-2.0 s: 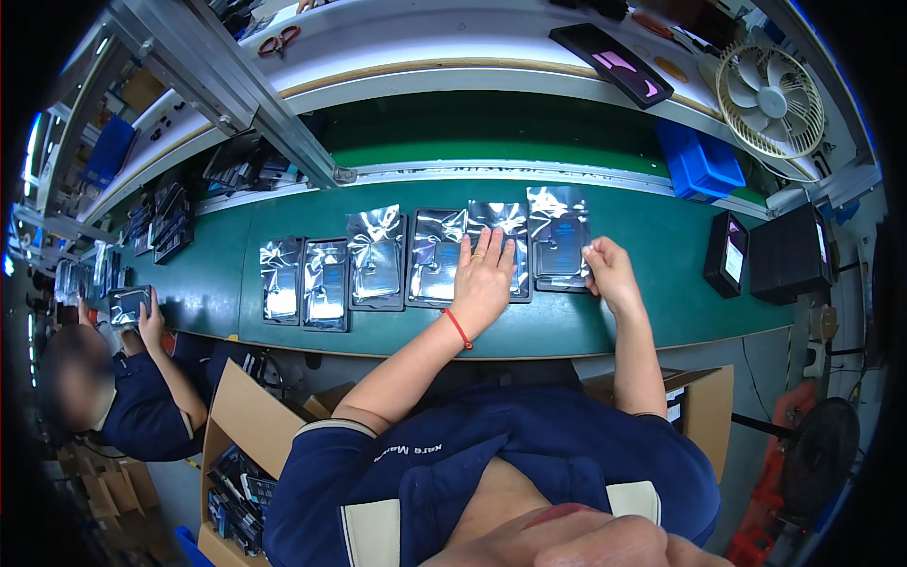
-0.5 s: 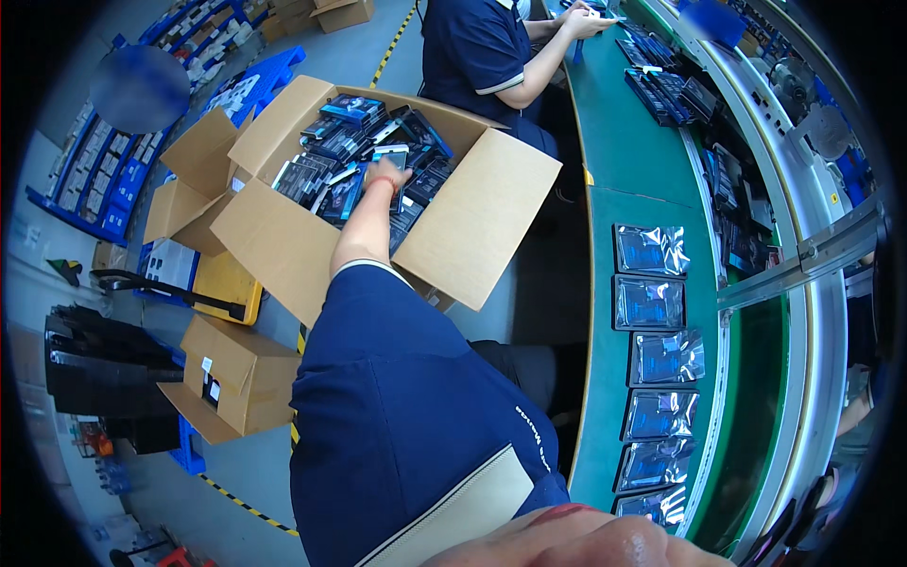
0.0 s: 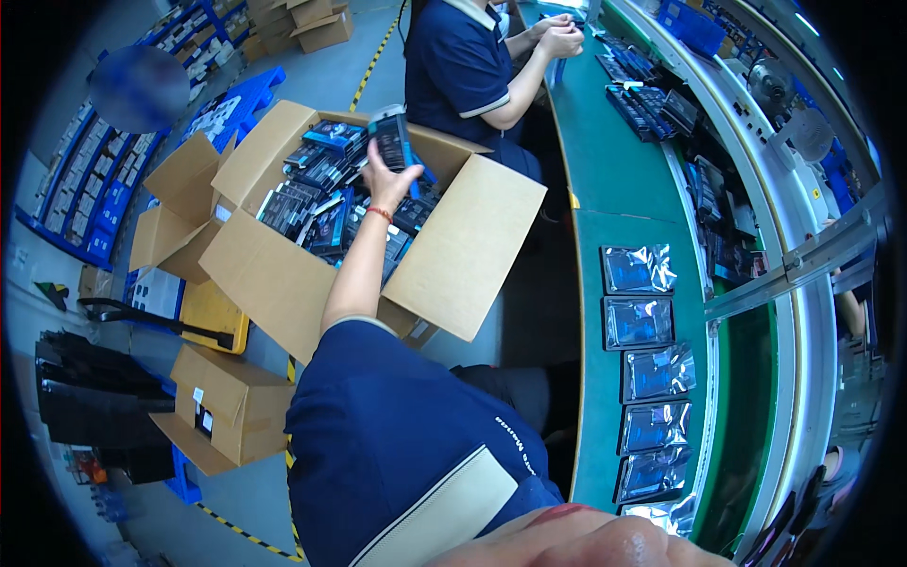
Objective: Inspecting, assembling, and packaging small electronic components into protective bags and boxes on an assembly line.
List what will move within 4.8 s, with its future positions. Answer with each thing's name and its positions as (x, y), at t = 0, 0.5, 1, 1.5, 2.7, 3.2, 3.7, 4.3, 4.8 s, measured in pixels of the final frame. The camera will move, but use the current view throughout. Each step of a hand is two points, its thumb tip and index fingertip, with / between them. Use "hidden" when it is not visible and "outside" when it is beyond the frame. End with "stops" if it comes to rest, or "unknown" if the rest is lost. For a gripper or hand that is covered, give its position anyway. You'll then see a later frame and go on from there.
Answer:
black tray with silver bagged component: (660, 517) (658, 458) (635, 465) (697, 477) (693, 456) (679, 456) (680, 443) hidden hidden
black and blue retail box: (393, 143) (635, 411) (628, 427) (634, 436) (640, 437) (637, 438) (651, 438) (639, 443) (633, 448)
left hand: (421, 173)/(373, 146) (592, 430)/(659, 391) (606, 446)/(669, 421) (609, 452)/(679, 405) (613, 449)/(686, 416) (610, 450)/(682, 417) (624, 451)/(699, 409) (609, 456)/(672, 442) (601, 459)/(666, 443)
right hand: (651, 528)/(662, 526) (654, 474)/(670, 448) (634, 478)/(648, 465) (685, 481)/(688, 481) (669, 456)/(682, 452) (688, 467)/(686, 475) (661, 456)/(682, 452) (666, 454)/(663, 439) (660, 456)/(651, 441)

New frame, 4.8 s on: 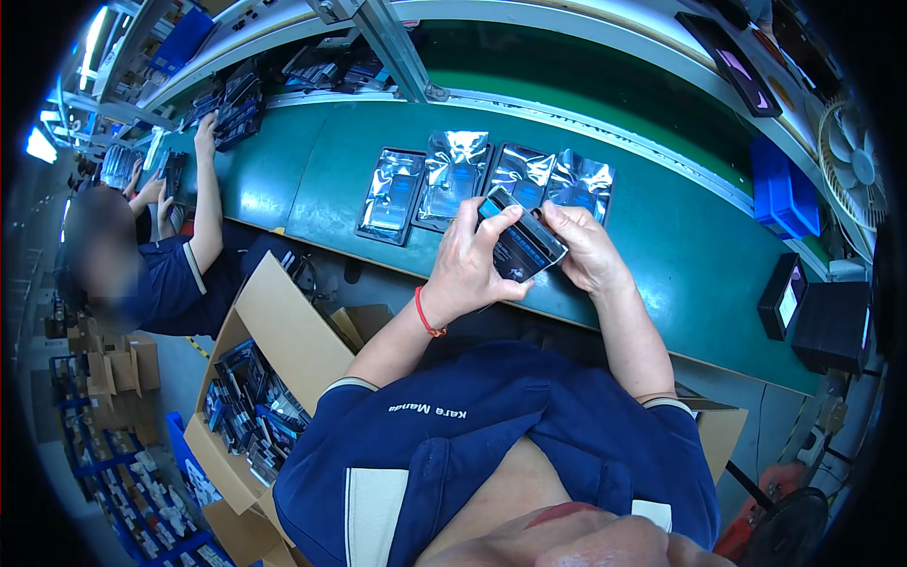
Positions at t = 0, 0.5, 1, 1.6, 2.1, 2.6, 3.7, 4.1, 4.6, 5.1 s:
black and blue retail box: (516, 247) (520, 255) (528, 252) (520, 233) (521, 251) (527, 240) (632, 235) (641, 248) stops
black tray with silver bagged component: (580, 189) (580, 189) (580, 189) (580, 189) (580, 189) (580, 189) (580, 189) (580, 189) (501, 185) (528, 176)
left hand: (525, 281)/(516, 208) (522, 284)/(518, 222) (524, 287)/(520, 221) (532, 264)/(489, 175) (525, 276)/(505, 187) (534, 274)/(506, 188) (588, 267)/(574, 188) (531, 249)/(518, 195) (269, 306)/(242, 299) (283, 364)/(266, 368)
right hand: (542, 213)/(519, 218) (536, 224)/(517, 224) (536, 216)/(515, 216) (551, 222)/(528, 189) (536, 230)/(531, 215) (551, 226)/(551, 218) (677, 223)/(681, 199) (572, 189)/(601, 168) (500, 170)/(543, 120) (531, 163)/(553, 143)

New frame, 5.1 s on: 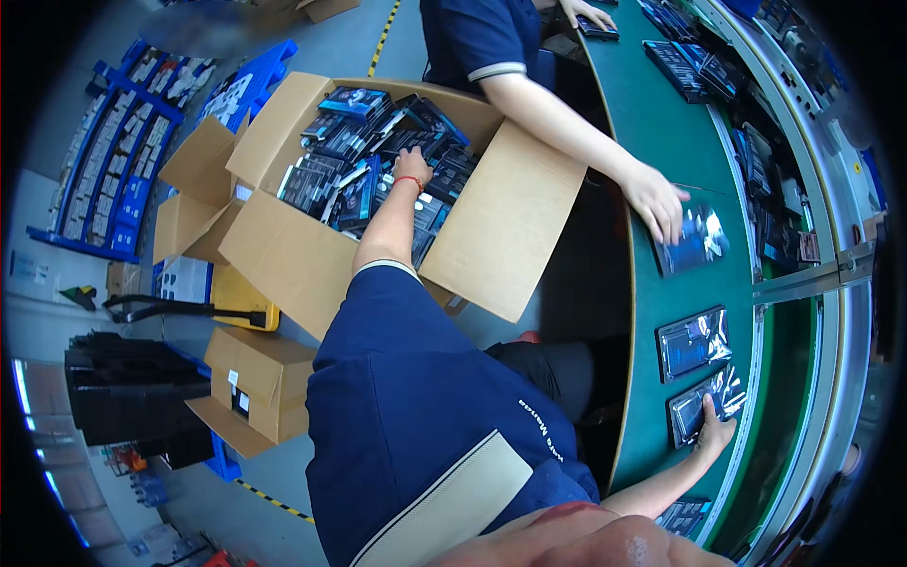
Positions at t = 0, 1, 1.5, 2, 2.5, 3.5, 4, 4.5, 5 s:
black tray with silver bagged component: (704, 407) (715, 425) (708, 544) (715, 528) (725, 525) (731, 540) (694, 514) (700, 513) (742, 511)
black and blue retail box: (408, 146) (658, 403) (654, 423) (649, 420) (642, 427) (681, 432) (687, 449) (693, 429) (678, 433)
left hand: (431, 170)/(417, 149) (657, 448)/(674, 447) (630, 446)/(680, 432) (621, 439)/(670, 432) (626, 442)/(682, 409) (654, 442)/(733, 417) (666, 445)/(735, 432) (666, 424)/(734, 414) (651, 437)/(724, 421)
right hand: (707, 397)/(720, 406) (701, 420)/(709, 422) (696, 539)/(695, 540) (695, 516)/(694, 517) (695, 502)/(700, 503) (689, 513)/(696, 516) (650, 489)/(691, 472) (659, 490)/(670, 496) (715, 492)/(713, 489)

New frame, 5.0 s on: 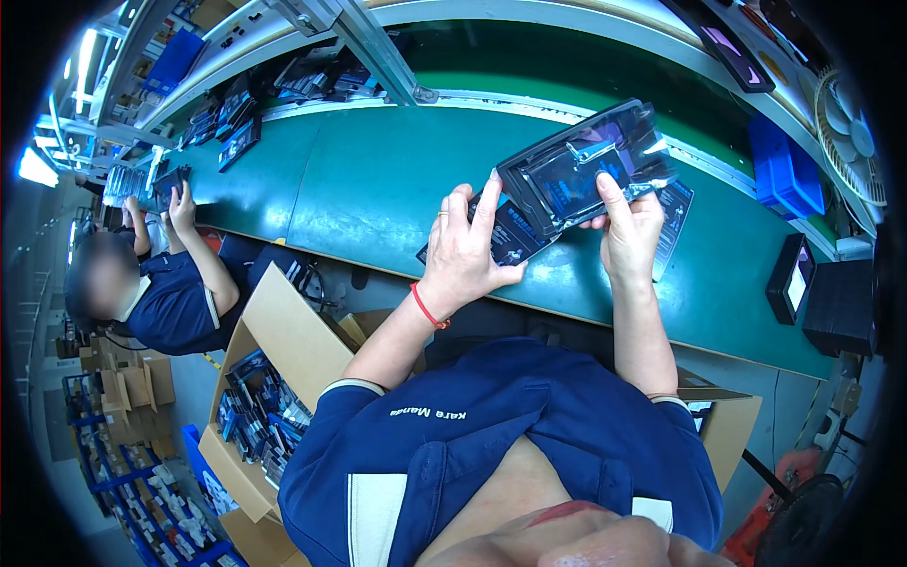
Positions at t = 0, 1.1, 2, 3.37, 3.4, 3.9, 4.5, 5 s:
black tray with silver bagged component: (582, 167) (559, 178) hidden hidden hidden hidden hidden hidden
black and blue retail box: (505, 235) (519, 232) (519, 236) (524, 243) (523, 243) (517, 238) (529, 229) (541, 216)
left hand: (515, 261)/(493, 176) (535, 253)/(499, 164) (533, 265)/(539, 195) (528, 277)/(529, 205) (528, 276)/(526, 201) (537, 268)/(493, 170) (544, 267)/(503, 180) (561, 259)/(513, 169)
right hand: (604, 177)/(604, 177) (591, 162)/(601, 161) (559, 206)/(538, 195) (550, 204)/(529, 208) (552, 205)/(530, 204) (548, 218)/(535, 189) (565, 206)/(568, 210) (564, 233)/(571, 191)

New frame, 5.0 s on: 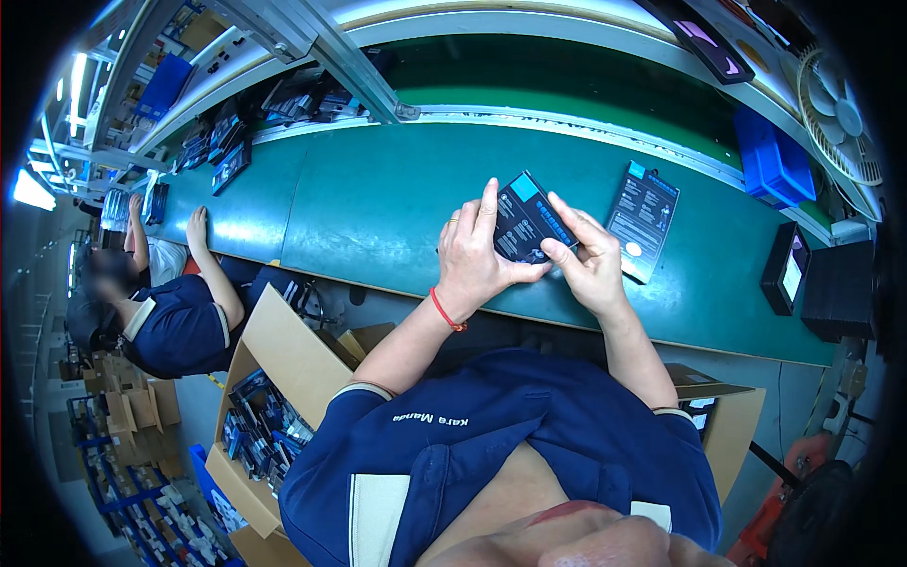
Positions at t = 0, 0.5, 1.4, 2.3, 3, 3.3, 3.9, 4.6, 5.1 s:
black and blue retail box: (641, 221) (641, 221) (349, 162) (259, 204) hidden hidden hidden hidden hidden
black and blue retail box: (520, 227) (640, 203) (347, 156) (261, 196) hidden hidden hidden hidden hidden
stack of black plastic trays: (784, 268) (784, 268) (784, 268) (784, 268) (789, 261) (781, 262) (635, 202) (627, 205) (626, 220)
left hand: (546, 267)/(492, 181) (642, 235)/(596, 149) (350, 197)/(321, 162) (384, 162)/(374, 165) (332, 424)/(302, 470) (333, 477)/(250, 486) (435, 401)/(358, 328) (615, 209)/(602, 219) (612, 215)/(603, 224)
right hand: (547, 241)/(551, 199) (653, 210)/(690, 183) (536, 245)/(536, 214) (525, 246)/(517, 239) (777, 268)/(805, 289) (760, 271)/(781, 286) (614, 241)/(665, 231) (616, 227)/(658, 194) (624, 241)/(648, 205)

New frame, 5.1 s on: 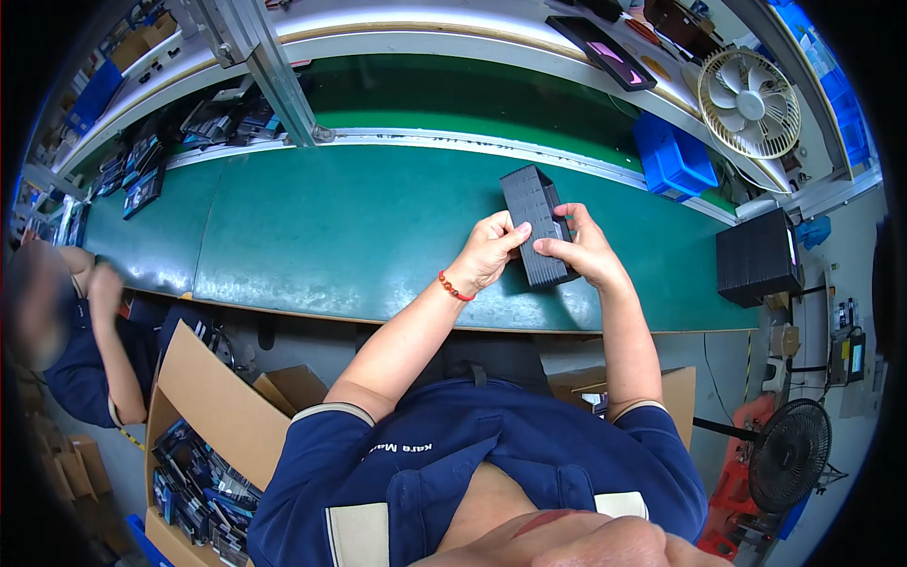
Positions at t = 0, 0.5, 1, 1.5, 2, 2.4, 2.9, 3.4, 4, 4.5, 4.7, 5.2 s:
stack of black plastic trays: (539, 227) (510, 218) (499, 213) (466, 231) (451, 236) (454, 240) (465, 246) (482, 244) (499, 263) (531, 254) (516, 255) (532, 247)
black tray with pink insert and white card: hidden hidden hidden hidden (414, 194) (328, 208) stops
black tray with pink insert and white card: hidden hidden hidden hidden hidden hidden (468, 232) (402, 220) stops
black tray with pink insert and white card: hidden hidden hidden hidden hidden hidden hidden hidden (491, 258) (428, 236) stops
left hand: (526, 222)/(517, 232) (488, 207)/(483, 223) (520, 243)/(495, 182) (471, 223)/(459, 212) (411, 190)/(397, 203) (393, 194)/(373, 196) (466, 206)/(450, 225) (464, 205)/(442, 217) (512, 229)/(495, 246) (470, 215)/(443, 223) (531, 232)/(508, 244) (539, 222)/(520, 240)
right hand: (539, 245)/(558, 212) (598, 249)/(619, 219) (532, 215)/(527, 215) (485, 214)/(481, 222) (473, 218)/(475, 228) (478, 221)/(478, 231) (479, 224)/(479, 234) (505, 223)/(502, 234) (519, 238)/(517, 247) (557, 237)/(552, 242) (539, 234)/(533, 239) (556, 228)/(548, 235)

